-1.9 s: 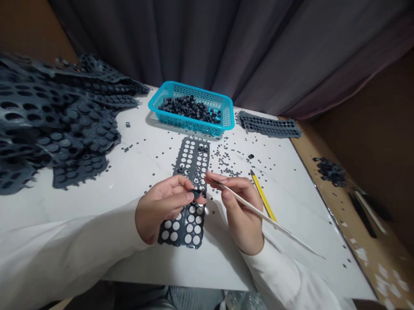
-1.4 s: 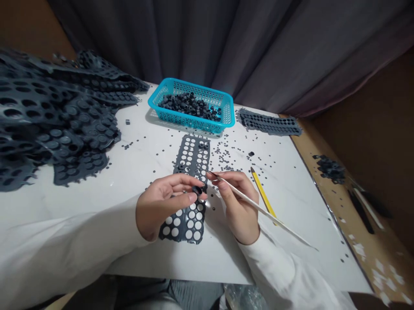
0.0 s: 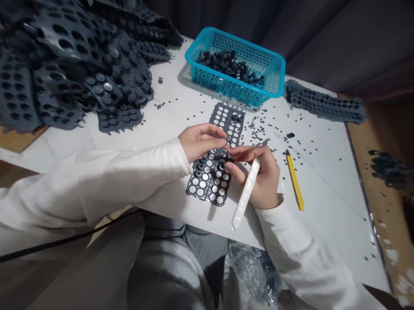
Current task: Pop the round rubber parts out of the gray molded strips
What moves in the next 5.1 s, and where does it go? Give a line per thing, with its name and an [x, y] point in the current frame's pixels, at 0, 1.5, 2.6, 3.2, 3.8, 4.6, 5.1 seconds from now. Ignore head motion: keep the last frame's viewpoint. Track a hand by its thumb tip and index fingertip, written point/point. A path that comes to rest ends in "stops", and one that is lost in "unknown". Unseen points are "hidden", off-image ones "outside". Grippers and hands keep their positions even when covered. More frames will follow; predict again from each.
white craft knife: [248, 188] [257, 194] [251, 191] [289, 169] [292, 75] [237, 128] [322, 109]
gray strip with empty holes: [217, 155] [217, 155] [217, 155] [217, 155] [217, 155] [216, 154] [251, 150]
small black rubber ring: [225, 152] [237, 159] [235, 158] hidden hidden hidden hidden
turquoise plastic basket: [235, 68] [235, 68] [235, 68] [235, 68] [238, 59] [237, 53] [237, 53]
left hand: [227, 143]/[225, 137] [235, 161]/[227, 155] [238, 160]/[221, 156] [292, 49]/[277, 72] [235, 46]/[224, 46] [205, 194]/[205, 193] [230, 173]/[228, 178]
right hand: [227, 165]/[246, 164] [237, 167]/[264, 170] [240, 163]/[255, 174] [282, 138]/[302, 150] [297, 71]/[311, 77] [242, 119]/[250, 114] [318, 102]/[337, 96]

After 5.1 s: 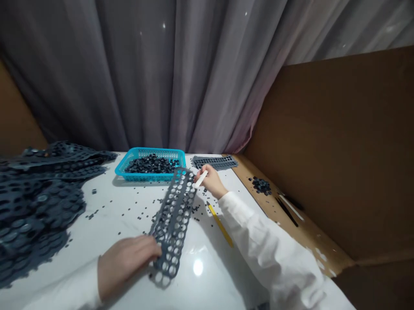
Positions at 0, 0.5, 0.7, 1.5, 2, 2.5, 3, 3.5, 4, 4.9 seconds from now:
white craft knife: [201, 178] [239, 152] [235, 162] [180, 193] [50, 231] [126, 205] [201, 186] [164, 193] [204, 233] [199, 305]
gray strip with empty holes: [175, 220] [216, 153] [213, 161] stops
gray strip with round rubber parts: hidden hidden hidden hidden [2, 177] [62, 96] [148, 184] [150, 235] stops
gray strip with round rubber parts: hidden hidden hidden hidden hidden [68, 152] [79, 178] [88, 200] stops
left hand: [155, 254]/[160, 258] [206, 154]/[204, 154] [203, 156]/[201, 154] [5, 219]/outside [11, 168]/[11, 163] [28, 27]/[39, 52] [113, 187]/[121, 188] [139, 284]/[144, 266] outside outside/[155, 296]
right hand: [197, 176]/[203, 171] [238, 155]/[243, 154] [238, 163]/[241, 161] [174, 183]/[181, 181] [46, 225]/[68, 205] [113, 202]/[136, 192] [183, 181]/[191, 183] [157, 191]/[170, 187] [179, 222]/[171, 216] [163, 296]/[166, 285]

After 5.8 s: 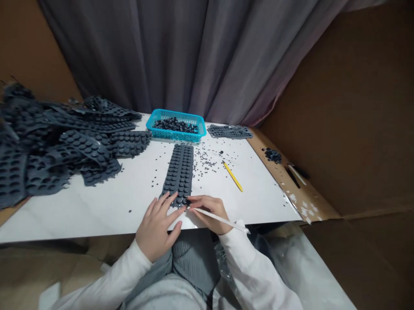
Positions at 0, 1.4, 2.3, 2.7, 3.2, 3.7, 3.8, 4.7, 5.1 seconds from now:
white craft knife: [217, 218] [216, 217] [213, 223] [217, 217] [213, 214] [212, 220] [216, 210] [212, 225] [216, 205]
right hand: [192, 211]/[189, 208] [193, 207]/[191, 206] [189, 210]/[186, 210] [196, 196]/[191, 197] [190, 205]/[188, 203] [192, 197]/[190, 197] [195, 193]/[193, 194] [189, 204]/[187, 204] [194, 192]/[192, 191]

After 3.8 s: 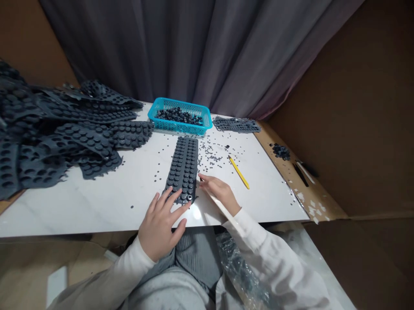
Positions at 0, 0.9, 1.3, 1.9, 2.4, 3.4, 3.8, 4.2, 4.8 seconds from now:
white craft knife: [223, 209] [218, 224] [223, 204] [219, 213] [222, 193] [226, 197] [246, 192] [219, 188] [214, 196]
right hand: [201, 190]/[198, 191] [194, 201]/[192, 201] [199, 189]/[197, 188] [194, 195]/[191, 195] [199, 182]/[197, 181] [208, 175]/[206, 174] [215, 186]/[214, 183] [197, 181]/[194, 179] [195, 185]/[192, 183]

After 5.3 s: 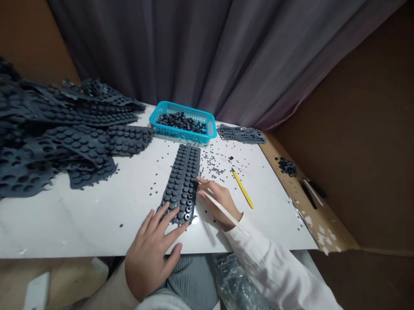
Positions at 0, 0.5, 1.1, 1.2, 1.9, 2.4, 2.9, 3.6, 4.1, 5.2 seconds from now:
white craft knife: [223, 209] [217, 219] [221, 207] [222, 204] [220, 205] [219, 199] [221, 189] [221, 184] [217, 183] [217, 178]
right hand: [200, 194]/[197, 191] [195, 203]/[191, 200] [201, 189]/[197, 187] [200, 191]/[197, 189] [201, 184]/[198, 183] [197, 189]/[195, 188] [202, 178]/[200, 176] [202, 171]/[200, 172] [199, 178]/[198, 177] [198, 172]/[197, 171]

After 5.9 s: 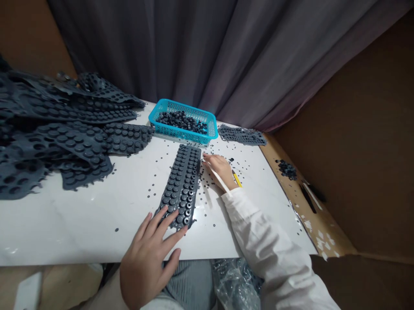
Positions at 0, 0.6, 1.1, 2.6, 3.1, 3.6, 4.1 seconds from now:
white craft knife: [219, 179] [217, 175] [216, 181] [217, 169] [215, 173] [217, 161] [215, 164]
right hand: [203, 164]/[202, 163] [199, 169]/[198, 168] [197, 170]/[196, 168] [201, 161]/[200, 159] [199, 158]/[197, 157] stops

